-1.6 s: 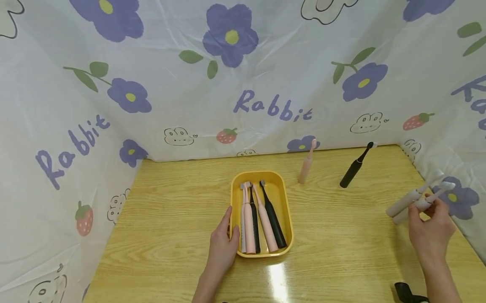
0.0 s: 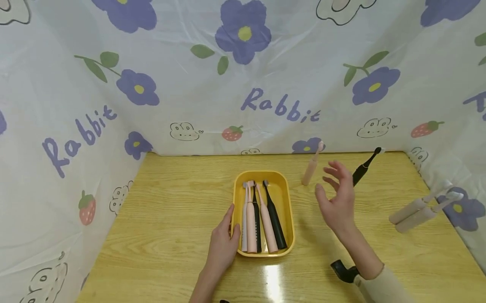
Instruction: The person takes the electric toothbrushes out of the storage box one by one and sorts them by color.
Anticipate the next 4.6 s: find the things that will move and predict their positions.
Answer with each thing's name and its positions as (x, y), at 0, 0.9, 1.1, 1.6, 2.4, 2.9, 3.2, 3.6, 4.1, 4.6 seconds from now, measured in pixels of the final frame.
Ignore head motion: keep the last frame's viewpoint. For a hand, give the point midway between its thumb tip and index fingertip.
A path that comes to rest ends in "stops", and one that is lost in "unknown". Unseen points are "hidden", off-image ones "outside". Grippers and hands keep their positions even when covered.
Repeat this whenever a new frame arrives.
pink electric toothbrush: (251, 218) (251, 218) (251, 218) (249, 218) (253, 216) (259, 215) (267, 210) (280, 202) (306, 194) (321, 189)
right hand: (318, 173) (248, 187) (246, 187) (242, 188) (241, 202) (248, 206) (257, 201) (269, 195) (293, 187) (310, 183)

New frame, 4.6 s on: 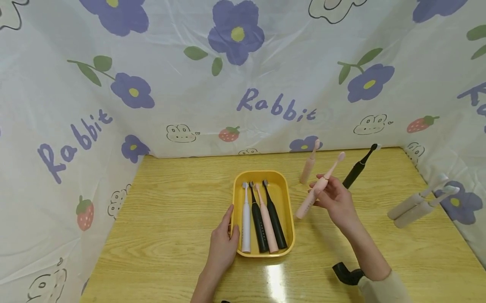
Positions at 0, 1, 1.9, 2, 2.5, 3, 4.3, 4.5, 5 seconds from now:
pink electric toothbrush: (318, 188) (320, 176) (315, 170) stops
right hand: (307, 181) (311, 170) (306, 167) (305, 167) (308, 164) (296, 164) (242, 194) (241, 192) (242, 187)

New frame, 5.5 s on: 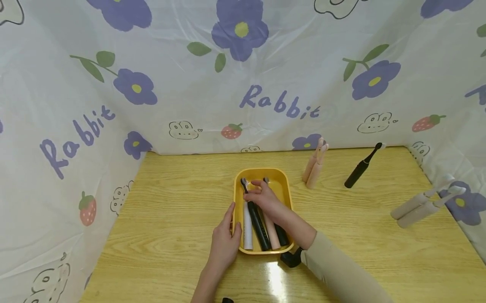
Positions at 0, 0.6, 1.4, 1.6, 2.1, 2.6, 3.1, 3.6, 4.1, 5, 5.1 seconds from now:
black electric toothbrush: (255, 215) (254, 215) (262, 213) (264, 212) (276, 201) (291, 193) (312, 188) (327, 191) (343, 188) (362, 180) (365, 180)
right hand: (241, 187) (238, 199) (249, 207) (252, 206) (265, 195) (279, 188) (299, 184) (314, 186) (331, 182) (352, 174) (354, 174)

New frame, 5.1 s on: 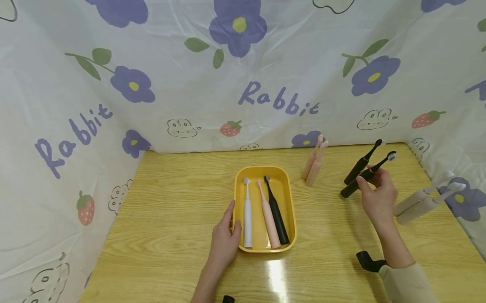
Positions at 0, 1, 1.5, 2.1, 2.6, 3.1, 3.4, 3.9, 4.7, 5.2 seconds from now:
right hand: (354, 171) (356, 168) (357, 167) (362, 165) (338, 165) (265, 187) (249, 194) (245, 195) (243, 196) (241, 199)

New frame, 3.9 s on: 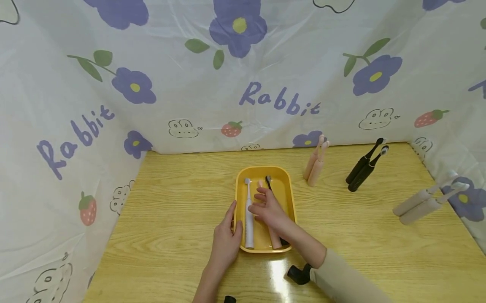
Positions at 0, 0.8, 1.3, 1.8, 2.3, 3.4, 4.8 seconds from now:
white electric toothbrush: (249, 214) (248, 214) (247, 212) (243, 211) (247, 206) (286, 183) (409, 200)
right hand: (246, 196) (244, 196) (242, 199) (236, 210) (240, 205) (277, 186) (389, 200)

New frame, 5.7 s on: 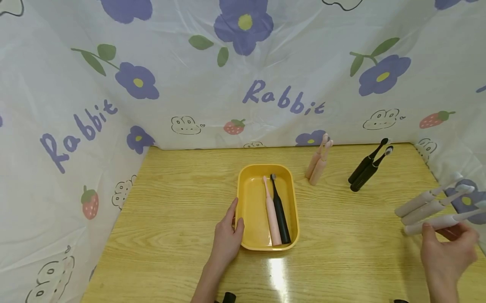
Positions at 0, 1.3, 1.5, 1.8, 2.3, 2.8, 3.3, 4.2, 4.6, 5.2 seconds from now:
white electric toothbrush: (443, 221) (434, 217) stops
pink electric toothbrush: (271, 211) (271, 211) (271, 211) (271, 211) (271, 211) (271, 211) (260, 213) (247, 208) (247, 208) (262, 195)
right hand: (430, 218) (417, 217) (421, 215) (446, 209) (314, 177) (265, 185) (252, 191) (245, 203) (237, 207) (252, 193)

